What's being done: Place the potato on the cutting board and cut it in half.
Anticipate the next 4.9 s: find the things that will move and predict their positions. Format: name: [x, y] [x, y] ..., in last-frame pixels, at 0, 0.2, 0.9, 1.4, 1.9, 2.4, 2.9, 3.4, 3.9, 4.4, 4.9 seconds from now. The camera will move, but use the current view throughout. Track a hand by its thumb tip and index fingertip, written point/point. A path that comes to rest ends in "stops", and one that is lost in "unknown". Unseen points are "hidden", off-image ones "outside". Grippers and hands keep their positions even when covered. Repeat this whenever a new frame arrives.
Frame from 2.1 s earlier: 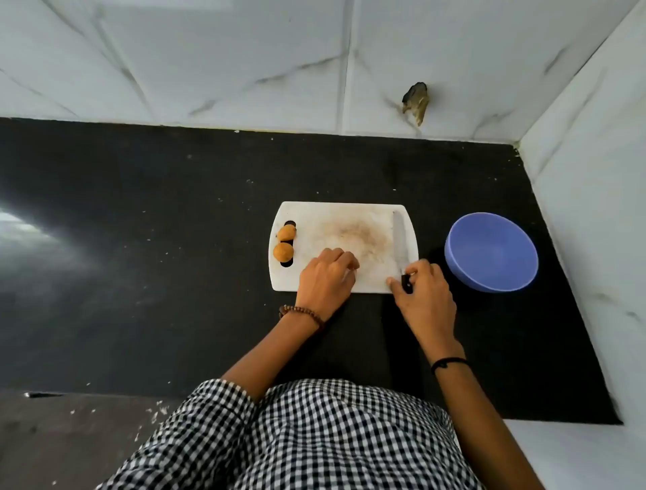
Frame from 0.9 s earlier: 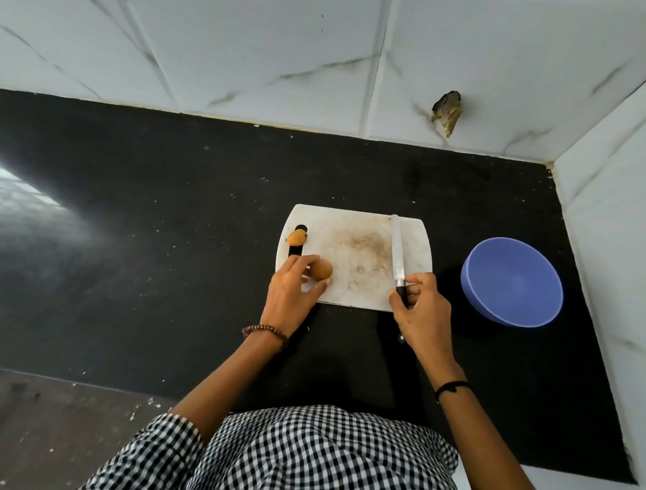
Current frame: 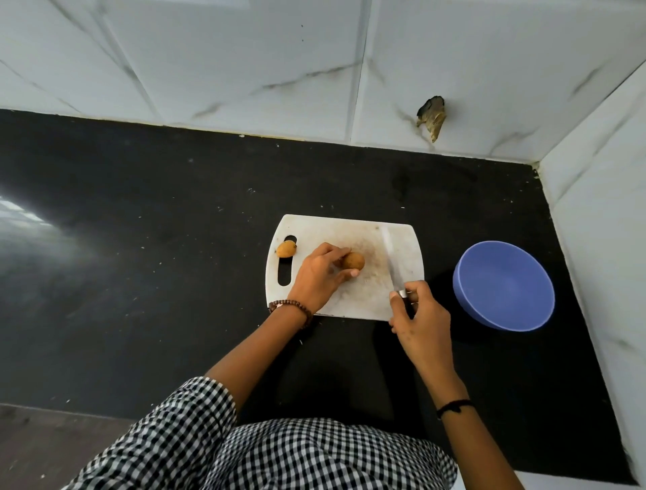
black-handled knife: [398, 281] [382, 279] [372, 279] [370, 281] [368, 279] [360, 265] [368, 297] [388, 324] [392, 312] [387, 256] [367, 235]
left hand: [355, 270]/[349, 247] [354, 271]/[347, 249] [355, 269]/[352, 252] [355, 267]/[352, 254] [351, 264]/[353, 254] [353, 266]/[351, 255] [353, 267]/[347, 252] [356, 268]/[348, 254] [349, 276]/[350, 256] [340, 280]/[344, 260] [346, 275]/[342, 256]
right hand: [392, 293]/[398, 294] [379, 287]/[384, 287] [370, 286]/[373, 271] [371, 288]/[369, 305] [362, 292]/[373, 295] [354, 274]/[363, 279] [361, 301]/[371, 313] [389, 332]/[396, 345] [381, 319]/[389, 334] [364, 288]/[384, 274] [351, 272]/[365, 255]

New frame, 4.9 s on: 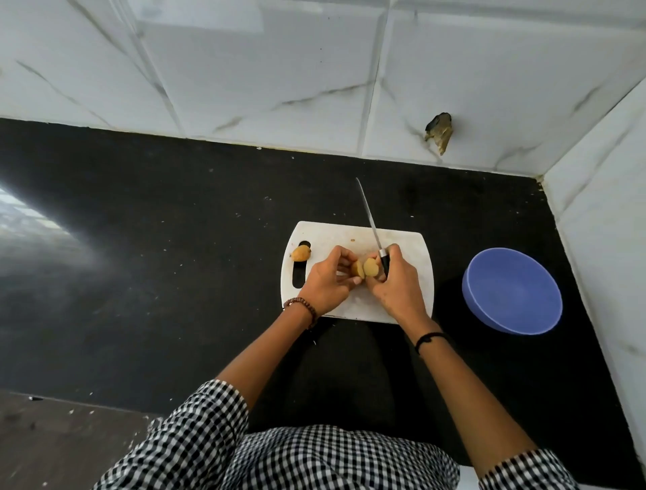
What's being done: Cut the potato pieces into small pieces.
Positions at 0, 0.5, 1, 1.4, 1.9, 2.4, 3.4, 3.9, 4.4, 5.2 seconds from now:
black-handled knife: [378, 240] [390, 238] [387, 233] [390, 240] [388, 243] [388, 262] [377, 276] [381, 293] [398, 322] [379, 242]
potato half: [357, 269] [331, 233] [325, 237] stops
left hand: [358, 279]/[355, 260] [337, 233]/[328, 221] [360, 277]/[366, 251] [371, 268]/[369, 259] [365, 267]/[358, 263] [369, 272]/[364, 257] [361, 271]/[362, 262] [362, 271]/[360, 263] [364, 270]/[362, 261] [360, 272]/[356, 259]
right hand: [363, 276]/[377, 260] [364, 269]/[388, 257] [362, 260]/[385, 254] [368, 256]/[383, 264] [376, 273]/[382, 265] [385, 270]/[383, 285] [373, 285]/[383, 291] [377, 300]/[386, 310] [400, 328]/[408, 342] [369, 278]/[379, 260]

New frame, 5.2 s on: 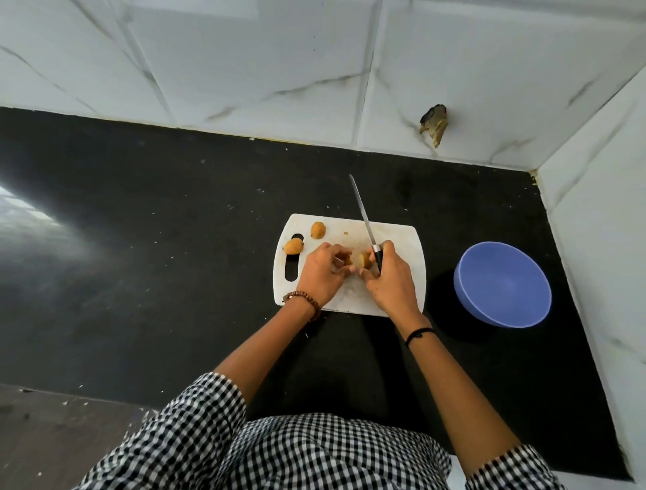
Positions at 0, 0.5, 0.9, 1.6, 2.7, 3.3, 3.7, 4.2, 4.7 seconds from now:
black-handled knife: [371, 235] [339, 197] [363, 212] [389, 265] [379, 280] [375, 272] [373, 267] [381, 294] [393, 312]
small round potato: [350, 262] [339, 261] [340, 264] [370, 267] stops
potato quarter wedge: [361, 261] [336, 229] stops
left hand: [352, 265]/[349, 252] [348, 264]/[339, 256] [341, 271]/[335, 259] [369, 268]/[369, 260] stops
right hand: [361, 271]/[372, 253] [334, 225]/[342, 214] [348, 237]/[360, 232] [384, 276]/[385, 285] [378, 291]/[382, 298] [370, 287]/[377, 283] [370, 278]/[374, 275] [378, 305]/[384, 309] [394, 321]/[397, 332]

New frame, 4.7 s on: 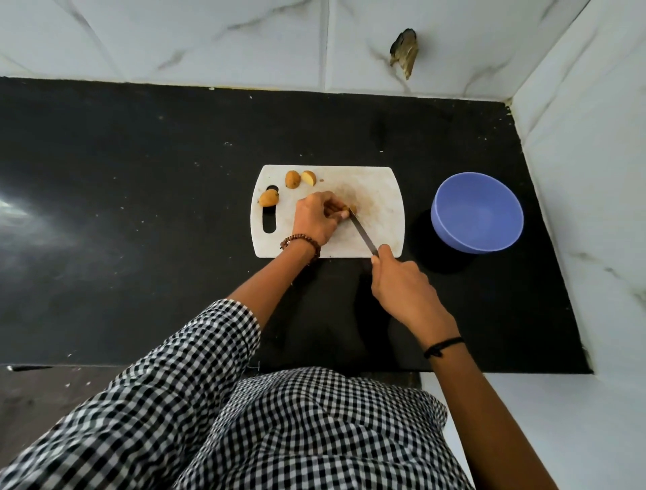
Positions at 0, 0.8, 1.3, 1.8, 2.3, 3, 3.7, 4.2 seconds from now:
black-handled knife: [373, 250] [386, 236] [372, 240] [366, 235] [356, 232] [351, 230] [359, 249] [381, 267]
small round potato: [349, 210] [349, 211] [345, 217] stops
left hand: [345, 213]/[343, 207] [340, 215]/[342, 208] [344, 214]/[342, 211] [343, 224]/[343, 216] [342, 222]/[343, 216] [341, 221]/[334, 217] [340, 223]/[337, 217] [343, 221]/[340, 218]
right hand: [375, 258]/[378, 269] [388, 242]/[389, 259] [374, 247]/[372, 263] [368, 243]/[366, 257] [358, 242]/[360, 253] [350, 243]/[355, 244] [358, 261]/[362, 261] [382, 271]/[386, 283]

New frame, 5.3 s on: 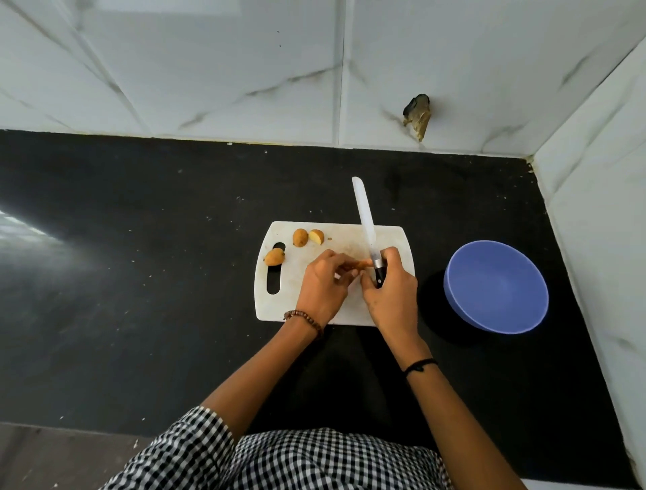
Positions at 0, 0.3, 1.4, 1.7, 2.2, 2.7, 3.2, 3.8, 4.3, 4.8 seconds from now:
black-handled knife: [372, 245] [405, 225] [379, 268] [369, 281] [357, 289] [355, 287] [352, 282] [350, 277] [346, 273] [348, 285]
small round potato: [355, 268] [353, 269] [346, 275] [346, 277] [344, 277] [344, 278] [343, 276] stops
small potato chunk: [366, 264] [394, 240] [390, 246] stops
left hand: [355, 270]/[356, 260] [387, 242]/[389, 238] [351, 276]/[347, 265] [344, 276]/[345, 268] [341, 277]/[342, 272] stops
right hand: [361, 270]/[373, 258] [391, 246]/[404, 235] [366, 282]/[377, 285] [360, 291]/[367, 300] [357, 300]/[358, 308] [354, 298]/[357, 301] [351, 294]/[357, 295] [347, 289]/[353, 286] [342, 284]/[349, 277] [345, 300]/[352, 296]

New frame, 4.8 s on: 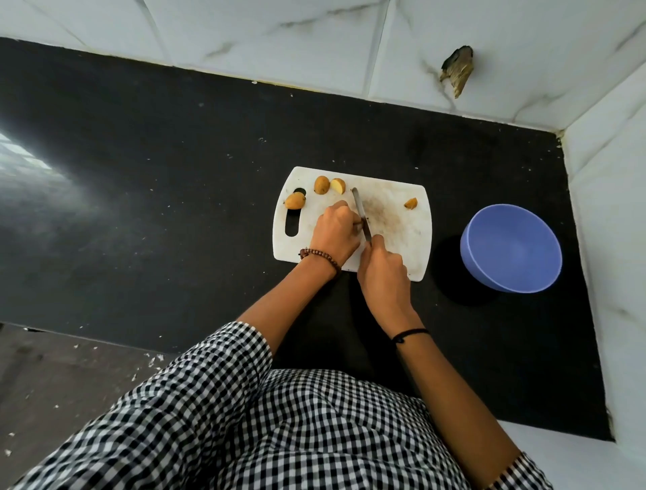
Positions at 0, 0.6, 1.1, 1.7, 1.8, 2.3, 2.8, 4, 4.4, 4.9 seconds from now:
black-handled knife: [367, 233] [383, 264] [398, 257] [398, 238] [399, 241] [392, 231] [396, 232] [401, 260] [410, 248] [397, 196]
small round potato: [360, 223] [362, 222] [364, 220] [369, 220] [375, 221] [380, 218] stops
left hand: [357, 224]/[359, 219] [356, 224]/[355, 219] [356, 227]/[356, 222] [372, 224]/[366, 219] [375, 221]/[372, 216] [379, 221]/[377, 215] [382, 220]/[384, 211] [382, 218]/[380, 211] [375, 230]/[370, 205] [362, 221]/[364, 211]
right hand: [364, 247]/[370, 246] [382, 272]/[387, 276] [400, 266]/[404, 280] [388, 245]/[395, 252] [390, 247]/[395, 253] [391, 238]/[390, 242] [393, 239]/[393, 246] [400, 265]/[402, 274] [400, 255]/[408, 264] [368, 218]/[396, 207]

